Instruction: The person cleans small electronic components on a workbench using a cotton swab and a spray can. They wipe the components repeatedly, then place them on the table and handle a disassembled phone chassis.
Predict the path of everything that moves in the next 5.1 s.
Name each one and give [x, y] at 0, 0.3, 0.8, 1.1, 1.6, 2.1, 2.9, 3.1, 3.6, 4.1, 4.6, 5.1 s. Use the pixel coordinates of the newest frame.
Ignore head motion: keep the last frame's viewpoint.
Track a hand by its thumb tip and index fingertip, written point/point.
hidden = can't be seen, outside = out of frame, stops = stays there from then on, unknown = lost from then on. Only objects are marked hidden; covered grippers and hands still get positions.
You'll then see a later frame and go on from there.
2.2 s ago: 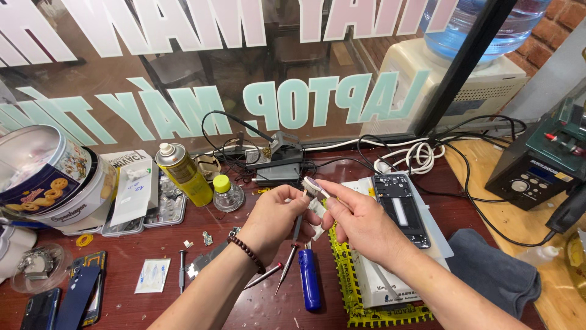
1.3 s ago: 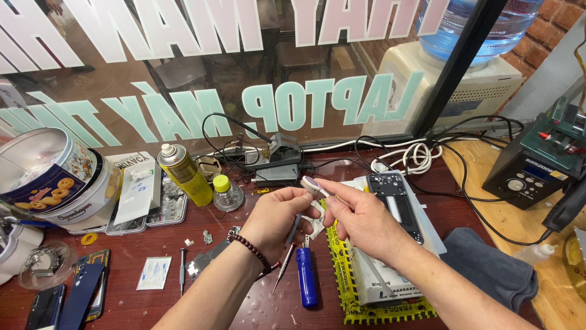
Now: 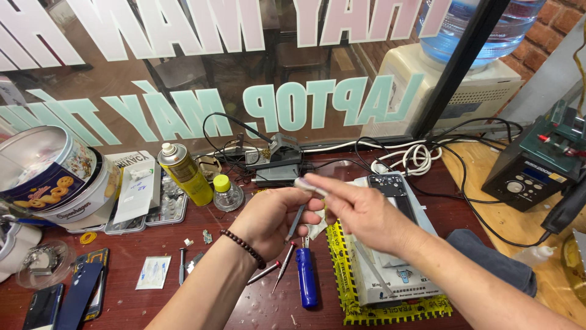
white and purple toothbrush: [319, 191] [326, 185] [317, 162] [249, 146] [211, 143] [209, 142] [306, 164] [313, 167] [331, 169] [332, 163] [324, 161] [305, 178]
thin grey flex cable: [296, 221] [286, 213] [273, 227] [228, 224] [200, 221] [206, 212] [269, 212] [278, 210] [294, 182] [287, 186] [276, 227] [271, 226]
left hand: [307, 193]/[316, 196] [301, 186]/[310, 189] [283, 195]/[291, 196] [239, 191]/[245, 193] [216, 189]/[225, 189] [219, 182]/[226, 186] [283, 180]/[290, 183] [285, 175]/[293, 177] [264, 169]/[273, 168] [263, 180]/[266, 180] [296, 202]/[302, 198] [281, 194]/[293, 195]
right hand: [332, 201]/[313, 177] [337, 192]/[318, 166] [325, 171]/[313, 153] [258, 155]/[248, 140] [221, 147]/[209, 137] [213, 145]/[198, 129] [324, 178]/[304, 155] [326, 177]/[307, 157] [306, 191]/[308, 183] [308, 187]/[308, 180] [316, 175]/[309, 167] [317, 192]/[300, 171]

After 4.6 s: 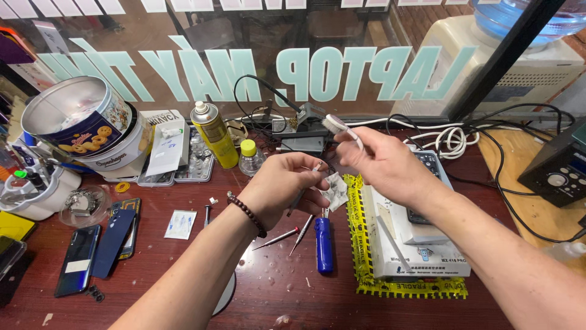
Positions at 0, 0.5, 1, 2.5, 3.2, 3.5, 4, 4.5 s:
white and purple toothbrush: [353, 137] [330, 153] [325, 160] [347, 203] [344, 200] [332, 180] [328, 155] [339, 151]
thin grey flex cable: [298, 197] [293, 196] [300, 206] [278, 229] stops
left hand: [319, 175]/[325, 173] [304, 166]/[316, 168] [310, 173]/[321, 176] [254, 219]/[247, 217] [250, 212]/[248, 209] [266, 188]/[265, 181] [311, 166]/[305, 157] [319, 171]/[323, 173]
right hand: [343, 150]/[336, 141] [341, 168]/[326, 144] [340, 173]/[323, 152] [355, 216]/[341, 201] [353, 212]/[340, 198] [322, 193]/[321, 176] [315, 172]/[311, 168] [324, 169]/[322, 171]

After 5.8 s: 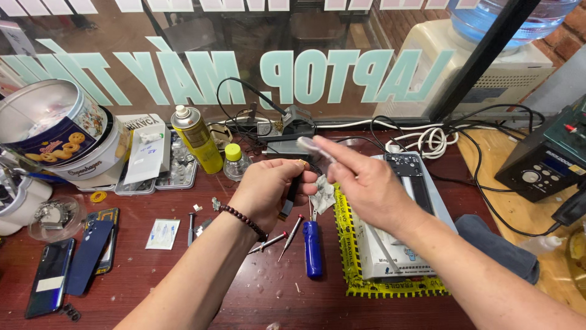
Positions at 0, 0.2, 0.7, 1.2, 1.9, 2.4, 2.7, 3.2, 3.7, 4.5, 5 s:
white and purple toothbrush: [319, 151] [339, 156] [313, 163] [315, 151] [319, 157] [307, 160] [309, 158] [299, 146] [322, 158] [305, 160] [309, 146]
wide black flex cable: [290, 195] [279, 192] [287, 195] [284, 191] [277, 190] [281, 191] [281, 189] [282, 188] [273, 187] [280, 188] [277, 189]
left hand: [298, 160]/[305, 167] [292, 158]/[298, 163] [298, 161]/[306, 167] [291, 157]/[297, 164] [287, 157]/[293, 163] [290, 161]/[295, 168] [291, 158]/[296, 164] [289, 155]/[295, 162] [281, 156]/[287, 163] [288, 156]/[292, 162] [288, 156]/[292, 164]
right hand: [337, 169]/[320, 139] [343, 172]/[329, 142] [332, 174]/[317, 144] [332, 172]/[319, 141] [330, 172]/[315, 147] [318, 172]/[304, 142] [322, 173]/[306, 144] [322, 168]/[309, 138] [329, 173]/[312, 147] [321, 170]/[306, 142] [328, 169]/[314, 140]

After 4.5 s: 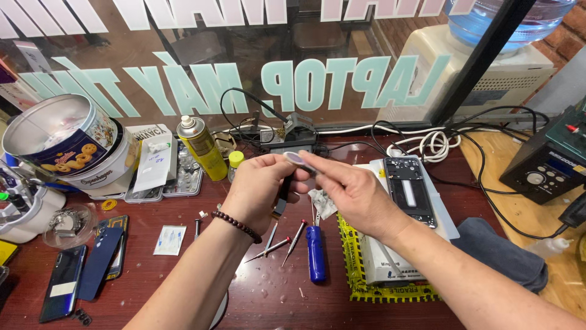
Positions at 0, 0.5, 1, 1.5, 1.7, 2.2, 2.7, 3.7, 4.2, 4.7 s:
white and purple toothbrush: [306, 165] [310, 152] [335, 163] [253, 128] [223, 121] [215, 127] [215, 123] [325, 168] [303, 169] [311, 157]
wide black flex cable: [283, 193] [280, 194] [267, 191] [231, 204] [226, 201] [228, 205] [230, 205] [284, 193] [285, 198] [281, 203]
left hand: [290, 162]/[294, 167] [291, 162]/[294, 170] [274, 161]/[279, 165] [230, 177]/[235, 179] [225, 174]/[231, 176] [227, 178]/[234, 181] [231, 176]/[239, 179] [291, 165]/[295, 171] [289, 168]/[294, 173] [293, 170]/[297, 176]
right hand: [322, 175]/[307, 148] [330, 174]/[316, 145] [343, 177]/[332, 154] [263, 135]/[252, 124] [231, 126]/[222, 114] [238, 132]/[212, 121] [230, 129]/[214, 118] [333, 183]/[316, 152] [324, 184]/[306, 156] [327, 178]/[312, 150]

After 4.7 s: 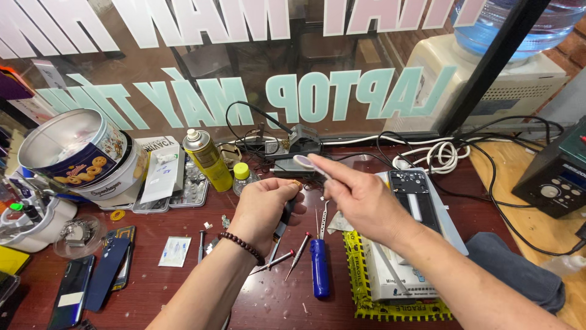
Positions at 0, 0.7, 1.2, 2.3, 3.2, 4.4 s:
white and purple toothbrush: [315, 168] [312, 179] [304, 179] [334, 164] [350, 222] hidden
wide black flex cable: [286, 215] [282, 209] [286, 208] [303, 188] [251, 211] [248, 245]
left hand: [297, 181]/[301, 187] [294, 179]/[296, 186] [294, 177]/[298, 183] [312, 192]/[318, 187] [257, 196]/[262, 196] [360, 217]/[358, 217]
right hand: [332, 189]/[317, 160] [326, 197]/[310, 165] [323, 194]/[307, 166] [325, 191]/[326, 173] [340, 218]/[333, 201] [432, 206]/[430, 204]

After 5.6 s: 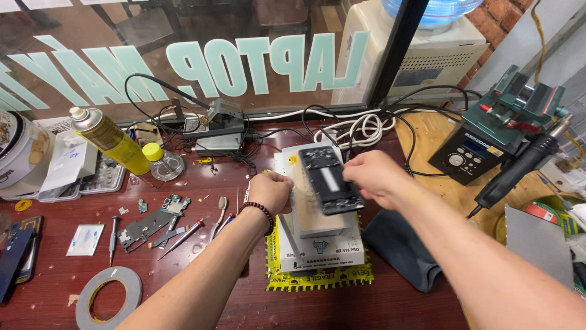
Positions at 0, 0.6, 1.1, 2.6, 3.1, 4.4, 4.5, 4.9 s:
black phone chassis: [330, 180] [407, 200] [401, 213] [397, 218] stops
small yellow tape piece: [293, 159] [293, 159] [293, 159] [301, 157] hidden [312, 150] [314, 147] [333, 134]
left hand: [292, 182]/[292, 186] [284, 172]/[275, 160] [284, 165]/[286, 154] [298, 167]/[293, 159] [298, 162]/[281, 145] [305, 161]/[294, 152] [305, 160]/[294, 152] [301, 161]/[293, 149]
right hand: [344, 177]/[341, 174] [422, 203]/[422, 197] [413, 202]/[416, 197] [307, 157]/[305, 152] [301, 159]/[300, 158] [318, 146]/[321, 148] [321, 143]/[323, 147] [339, 135]/[338, 140]

